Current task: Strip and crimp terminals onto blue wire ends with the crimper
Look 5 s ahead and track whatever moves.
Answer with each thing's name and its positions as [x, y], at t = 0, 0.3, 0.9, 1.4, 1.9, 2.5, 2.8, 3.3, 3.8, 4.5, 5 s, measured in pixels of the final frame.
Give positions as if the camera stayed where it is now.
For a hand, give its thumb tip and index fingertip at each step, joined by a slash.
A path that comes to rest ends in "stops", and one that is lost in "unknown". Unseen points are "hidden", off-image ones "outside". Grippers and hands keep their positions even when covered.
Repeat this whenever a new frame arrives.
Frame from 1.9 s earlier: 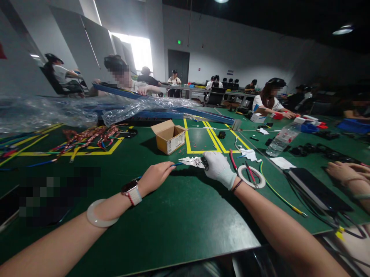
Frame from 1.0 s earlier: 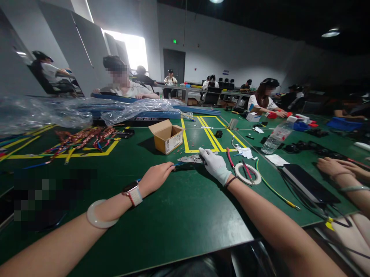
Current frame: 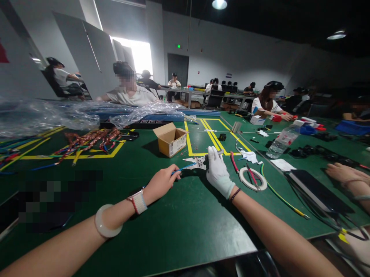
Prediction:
metal wire stripper pliers: [201, 162] [202, 162] [203, 163] [203, 164] [201, 162] [200, 161] [200, 162] [200, 163] [205, 161] [185, 124] [181, 119]
blue wire with ring terminal: [174, 172] [175, 178] [182, 177] [182, 179] [170, 198] [174, 200] [174, 201] [175, 202] [175, 200] [175, 198] [172, 200]
left hand: [181, 172]/[180, 175] [186, 174]/[183, 178] [189, 178]/[182, 181] [188, 175]/[188, 181] [191, 181]/[193, 181] [191, 182]/[195, 182] [192, 183]/[195, 183] [192, 184]/[194, 185] [192, 183]/[193, 183] [191, 180]/[193, 181] [188, 177]/[191, 181]
right hand: [211, 165]/[209, 148] [208, 165]/[210, 147] [210, 164]/[209, 158] [212, 163]/[208, 156] [209, 167]/[206, 148] [207, 167]/[206, 147] [209, 163]/[207, 155] [210, 166]/[207, 162] [213, 163]/[209, 159] [193, 119]/[190, 118] [190, 115]/[184, 109]

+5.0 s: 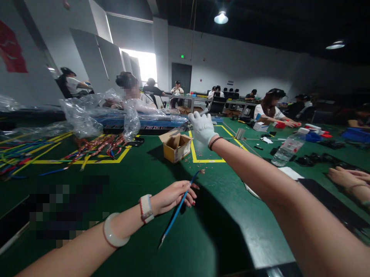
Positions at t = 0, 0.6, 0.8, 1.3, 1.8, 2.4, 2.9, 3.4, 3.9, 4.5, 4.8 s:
metal wire stripper pliers: [187, 127] [215, 159] [217, 159] [219, 160] [212, 162] [210, 164] [215, 162] [211, 164] [210, 164] [207, 167] [206, 168]
blue wire with ring terminal: [178, 209] [177, 201] [176, 201] [175, 203] [174, 204] [176, 206] [176, 204] [178, 204] [179, 204] [179, 206] [181, 209]
left hand: [195, 185]/[197, 189] [189, 181]/[188, 183] [188, 179]/[187, 181] [190, 179]/[189, 185] [188, 179]/[188, 184] [191, 179]/[189, 187] [190, 179]/[189, 187] [190, 179]/[190, 186] [190, 177]/[190, 185] [190, 178]/[190, 185] [194, 180]/[191, 187]
right hand: [196, 123]/[190, 117] [221, 163]/[220, 152] [221, 163]/[220, 152] [220, 163]/[221, 156] [221, 163]/[217, 150] [218, 164]/[216, 159] [220, 163]/[219, 159] [215, 167]/[214, 157] [212, 167]/[214, 160] [208, 170]/[211, 160] [207, 171]/[210, 164]

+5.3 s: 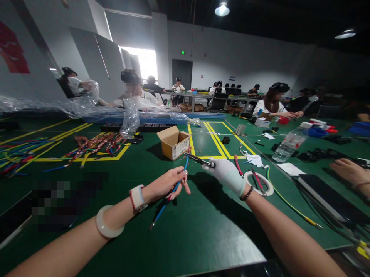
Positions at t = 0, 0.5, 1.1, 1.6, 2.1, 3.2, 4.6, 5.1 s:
metal wire stripper pliers: [202, 162] [203, 159] [214, 156] [208, 157] [209, 158] [202, 160] [198, 175] [195, 178]
blue wire with ring terminal: [173, 191] [171, 181] [169, 179] [167, 176] [172, 168] [178, 168] [175, 161] [164, 153]
left hand: [190, 171]/[185, 180] [188, 168]/[185, 178] [187, 167]/[182, 170] [183, 160]/[187, 165] [184, 161]/[186, 162] [186, 167]/[188, 167] [177, 164]/[182, 160] [165, 154]/[168, 153]
right hand: [203, 166]/[209, 170] [201, 165]/[205, 170] [216, 160]/[213, 153] [214, 166]/[209, 156] [209, 163]/[208, 159] [201, 167]/[200, 164] [196, 179]/[193, 192] [208, 195]/[183, 187]

